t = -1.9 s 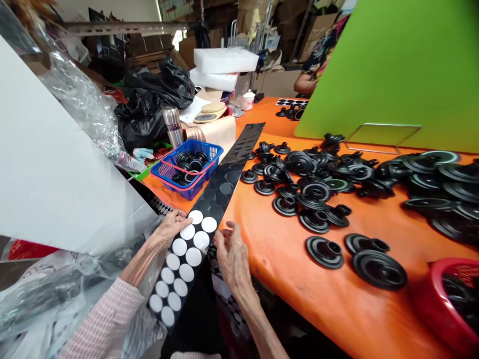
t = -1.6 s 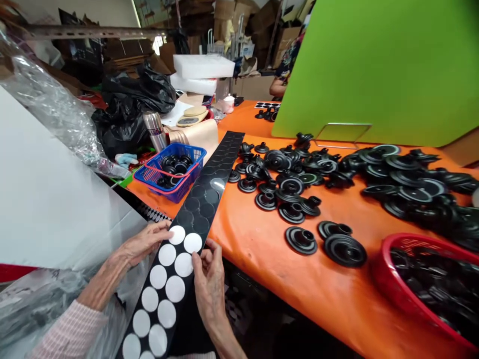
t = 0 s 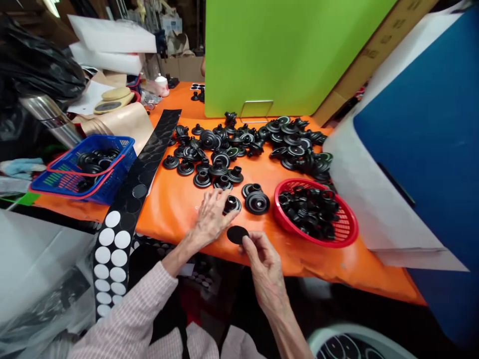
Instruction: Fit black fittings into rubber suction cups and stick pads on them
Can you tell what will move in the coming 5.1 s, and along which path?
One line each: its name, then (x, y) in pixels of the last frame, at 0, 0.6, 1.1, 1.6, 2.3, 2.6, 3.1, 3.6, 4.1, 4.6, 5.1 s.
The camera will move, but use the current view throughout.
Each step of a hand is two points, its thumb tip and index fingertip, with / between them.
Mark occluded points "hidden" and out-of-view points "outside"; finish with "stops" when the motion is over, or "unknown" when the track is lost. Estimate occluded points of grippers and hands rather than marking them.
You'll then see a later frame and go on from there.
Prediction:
long black strip of adhesive pads: (136, 191) (136, 191) (136, 191) (136, 191) (136, 191) (136, 191) (136, 191) (139, 200) (137, 205) (132, 205) (135, 200)
black suction cup with fitting: (231, 205) (214, 216) (217, 225) (216, 226) (209, 224) (193, 209) (200, 207) (199, 204) (195, 193) stops
black suction cup with fitting: (257, 202) (257, 202) (257, 202) (257, 202) (257, 202) (251, 197) (229, 205) stops
black suction cup with fitting: (251, 190) (251, 190) (251, 190) (251, 190) (251, 190) (248, 191) (241, 189) stops
round black adhesive pad: (237, 234) (229, 228) (216, 226) (215, 227) (208, 224) (192, 208) (197, 207) (193, 205) (185, 205) hidden hidden
round black adhesive pad: hidden hidden hidden hidden hidden hidden hidden hidden hidden (166, 235) (189, 270)
left hand: (232, 207)/(231, 195) (212, 218)/(214, 211) (212, 231)/(216, 214) (212, 231)/(217, 215) (208, 222)/(209, 213) (195, 206)/(190, 199) (191, 206)/(192, 199) (123, 213)/(116, 212) (122, 232)/(132, 214) (119, 227)/(120, 220) (192, 266)/(187, 262)
right hand: (243, 235)/(241, 242) (237, 228)/(237, 234) (226, 225)/(224, 233) (226, 226)/(224, 233) (222, 223)/(223, 219) (245, 200)/(254, 187) (200, 204)/(206, 196) (171, 212)/(170, 202) (136, 241)/(142, 228) (172, 237)/(167, 242) (196, 284)/(189, 265)

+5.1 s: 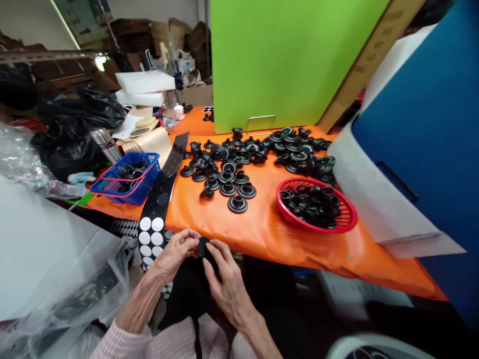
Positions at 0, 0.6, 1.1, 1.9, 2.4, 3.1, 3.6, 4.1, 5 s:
long black strip of adhesive pads: (159, 197) (159, 197) (159, 197) (159, 197) (159, 197) (159, 197) (159, 197) (162, 203) (166, 204)
black suction cup with fitting: (237, 203) (238, 198) (241, 240) (245, 251) (243, 250) (242, 253) (236, 254) (249, 202) (249, 202)
round black adhesive pad: (203, 246) (276, 247) (267, 259) (251, 255) (249, 251) (247, 256) (234, 254) hidden hidden
left hand: (205, 241)/(202, 242) (240, 199)/(243, 194) (252, 247)/(250, 240) (252, 265)/(254, 244) (247, 260)/(252, 244) (248, 263)/(252, 248) (236, 252)/(237, 243) (147, 219)/(142, 218) (176, 223)/(174, 225)
right hand: (209, 257)/(203, 243) (282, 252)/(280, 252) (280, 258)/(278, 265) (263, 256)/(257, 260) (264, 254)/(258, 258) (258, 257)/(256, 263) (241, 253)/(248, 250) unknown

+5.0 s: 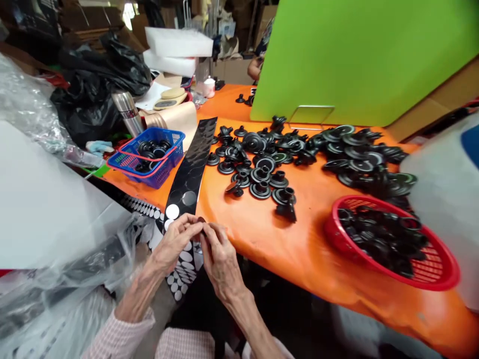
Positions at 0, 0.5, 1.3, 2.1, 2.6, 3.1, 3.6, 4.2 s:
long black strip of adhesive pads: (186, 194) (186, 194) (186, 194) (186, 194) (186, 194) (187, 196) (188, 196) (200, 194)
black suction cup with fitting: (260, 189) (261, 191) (262, 230) (262, 238) (257, 237) (263, 203) stops
round black adhesive pad: (202, 225) (283, 241) (283, 242) (266, 239) (260, 239) hidden hidden hidden
left hand: (201, 224)/(197, 223) (270, 190)/(267, 183) (269, 235)/(269, 222) (264, 242)/(266, 228) (263, 239)/(258, 226) (177, 210)/(171, 210) (185, 211)/(183, 214) (191, 211)/(182, 210)
right hand: (209, 235)/(203, 223) (295, 243)/(286, 247) (299, 246)/(291, 252) (281, 242)/(275, 248) (273, 243)/(275, 244) (252, 210)/(251, 210) (187, 222)/(191, 211) (219, 230)/(210, 226)

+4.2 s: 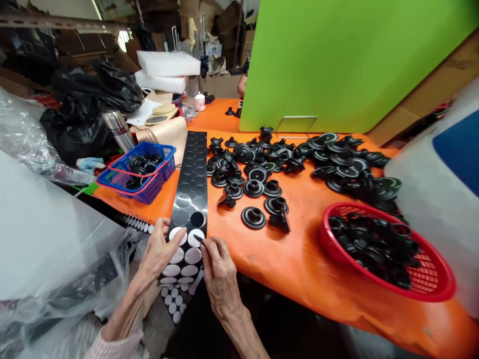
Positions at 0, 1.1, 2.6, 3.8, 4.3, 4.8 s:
black suction cup with fitting: (234, 189) (239, 182) (243, 246) (231, 246) (263, 208) (263, 208)
round black adhesive pad: (198, 238) (265, 248) (246, 249) (231, 247) hidden hidden
left hand: (180, 227)/(172, 226) (241, 180)/(242, 179) (245, 258)/(248, 233) (228, 242)/(227, 232) (173, 229)/(168, 228) (171, 227)/(173, 223)
right hand: (208, 247)/(200, 244) (276, 252)/(268, 246) (260, 250)/(256, 255) (240, 247)/(240, 247) (192, 229)/(189, 221) (178, 222)/(177, 216)

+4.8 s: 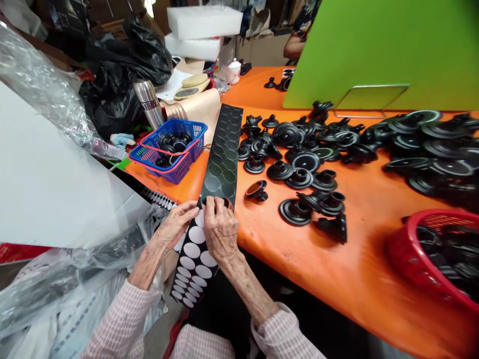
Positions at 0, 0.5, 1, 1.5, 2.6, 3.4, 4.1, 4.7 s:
long black strip of adhesive pads: (217, 194) (222, 181) (226, 183) (207, 184) stops
black suction cup with fitting: (280, 171) (280, 171) (280, 171) (280, 171) (274, 207) (281, 241) (276, 242) (249, 222)
round black adhesive pad: hidden hidden (229, 189) (231, 213) (316, 250) (292, 247) (285, 247) (256, 225)
left hand: (202, 210)/(204, 206) (213, 202)/(209, 198) (215, 200)/(213, 198) (231, 196)/(226, 207) (285, 195)/(282, 195) (293, 257)/(291, 231) (287, 251)/(291, 238) (264, 204)/(261, 211)
right hand: (209, 206)/(207, 199) (219, 191)/(216, 193) (244, 183)/(234, 188) (238, 213)/(230, 214) (326, 258)/(327, 249) (313, 251)/(301, 255) (304, 251)/(299, 255) (334, 240)/(339, 232)

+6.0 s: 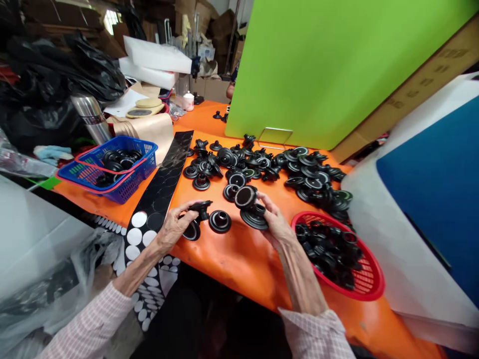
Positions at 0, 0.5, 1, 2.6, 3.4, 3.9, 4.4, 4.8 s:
black suction cup with fitting: (201, 209) (161, 181) hidden hidden hidden hidden hidden hidden
black suction cup with fitting: (245, 196) (183, 174) hidden hidden hidden hidden hidden hidden
black suction cup with fitting: (219, 220) (219, 220) (219, 220) (222, 216) (231, 236) stops
black suction cup with fitting: (254, 216) (194, 194) hidden hidden hidden hidden hidden hidden
black suction cup with fitting: (190, 229) (149, 205) hidden hidden hidden hidden hidden hidden
black suction cup with fitting: (232, 191) (232, 191) (232, 191) (232, 191) (231, 205) (235, 217) stops
black suction cup with fitting: hidden hidden (196, 180) (196, 180) (213, 212) (216, 221) stops
round black adhesive pad: (189, 230) (148, 205) hidden hidden hidden hidden hidden hidden
left hand: (200, 210)/(205, 201) (156, 184)/(166, 175) (139, 161)/(144, 160) unknown
right hand: (251, 198)/(245, 194) (187, 177)/(187, 172) (154, 179)/(150, 177) (223, 215)/(225, 210) (226, 198)/(222, 194) (222, 232)/(228, 208) (230, 238)/(241, 214) (212, 276)/(204, 273)

